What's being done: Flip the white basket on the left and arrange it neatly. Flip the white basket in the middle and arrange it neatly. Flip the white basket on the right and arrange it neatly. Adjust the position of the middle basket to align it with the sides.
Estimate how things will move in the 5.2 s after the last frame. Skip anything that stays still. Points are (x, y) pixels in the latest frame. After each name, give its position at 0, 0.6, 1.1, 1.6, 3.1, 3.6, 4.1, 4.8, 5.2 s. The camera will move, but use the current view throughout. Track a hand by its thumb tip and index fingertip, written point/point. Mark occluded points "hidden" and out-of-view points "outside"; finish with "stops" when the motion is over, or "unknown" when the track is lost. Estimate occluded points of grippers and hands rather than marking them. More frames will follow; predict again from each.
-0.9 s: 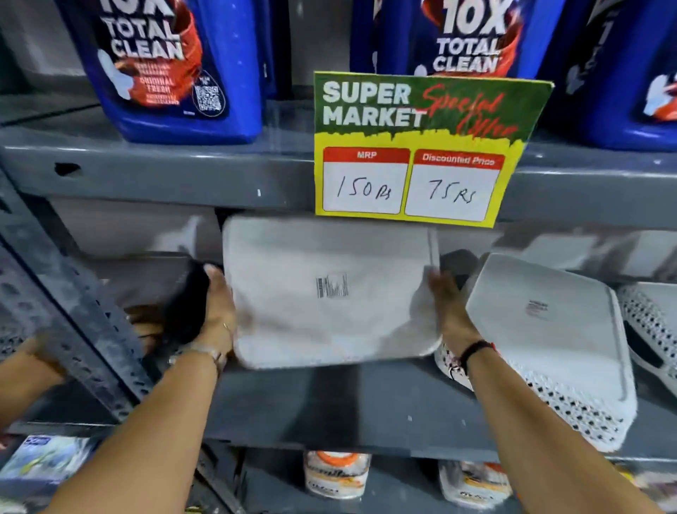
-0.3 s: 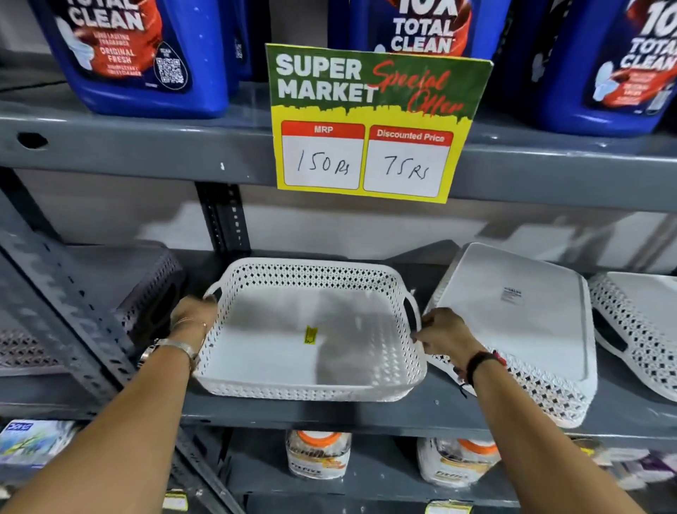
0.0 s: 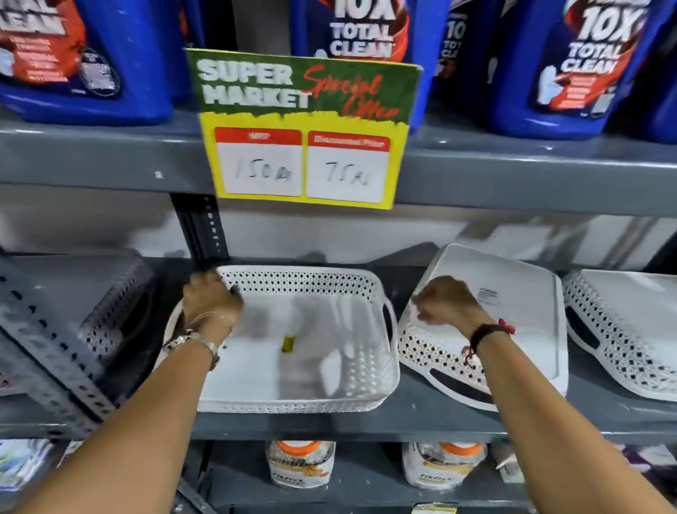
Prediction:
white perforated plastic basket: (284, 339) (313, 337) stops
white perforated plastic basket: (492, 321) (494, 327) (489, 311) (552, 301) (531, 344) (531, 344) (531, 344) (524, 343) (504, 344)
white perforated plastic basket: (629, 329) (629, 329) (629, 329) (629, 329) (596, 340) (628, 313) (631, 352) (673, 348) (673, 348)
left hand: (246, 284)/(228, 280) (468, 331)/(439, 380) (442, 309)/(426, 316) (430, 264)/(457, 273) (623, 285)/(591, 302) (634, 283)/(660, 294) (633, 320)/(603, 314) (435, 307)/(406, 284) (405, 312)/(391, 319)
right hand: (423, 295)/(424, 303) (528, 259)/(525, 262) (547, 243)/(522, 268) (635, 268)/(616, 279) unknown

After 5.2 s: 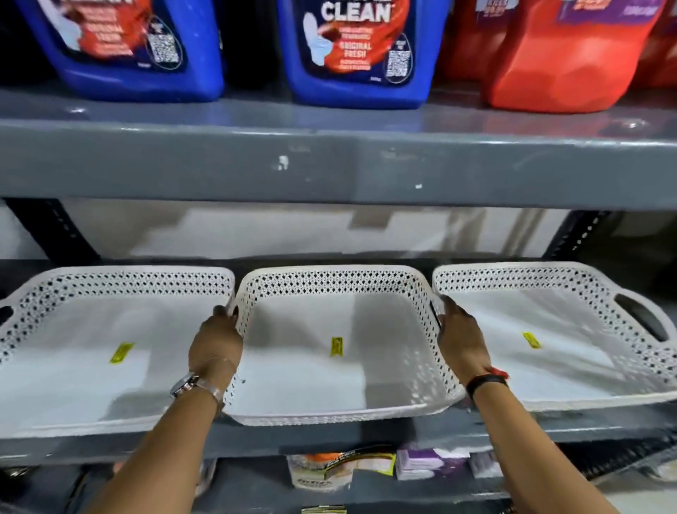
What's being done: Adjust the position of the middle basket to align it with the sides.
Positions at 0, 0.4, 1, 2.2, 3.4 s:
left hand: (229, 313)/(223, 322) (227, 316)/(229, 280) (228, 320)/(234, 285) (229, 331)/(225, 306) (230, 324)/(229, 305)

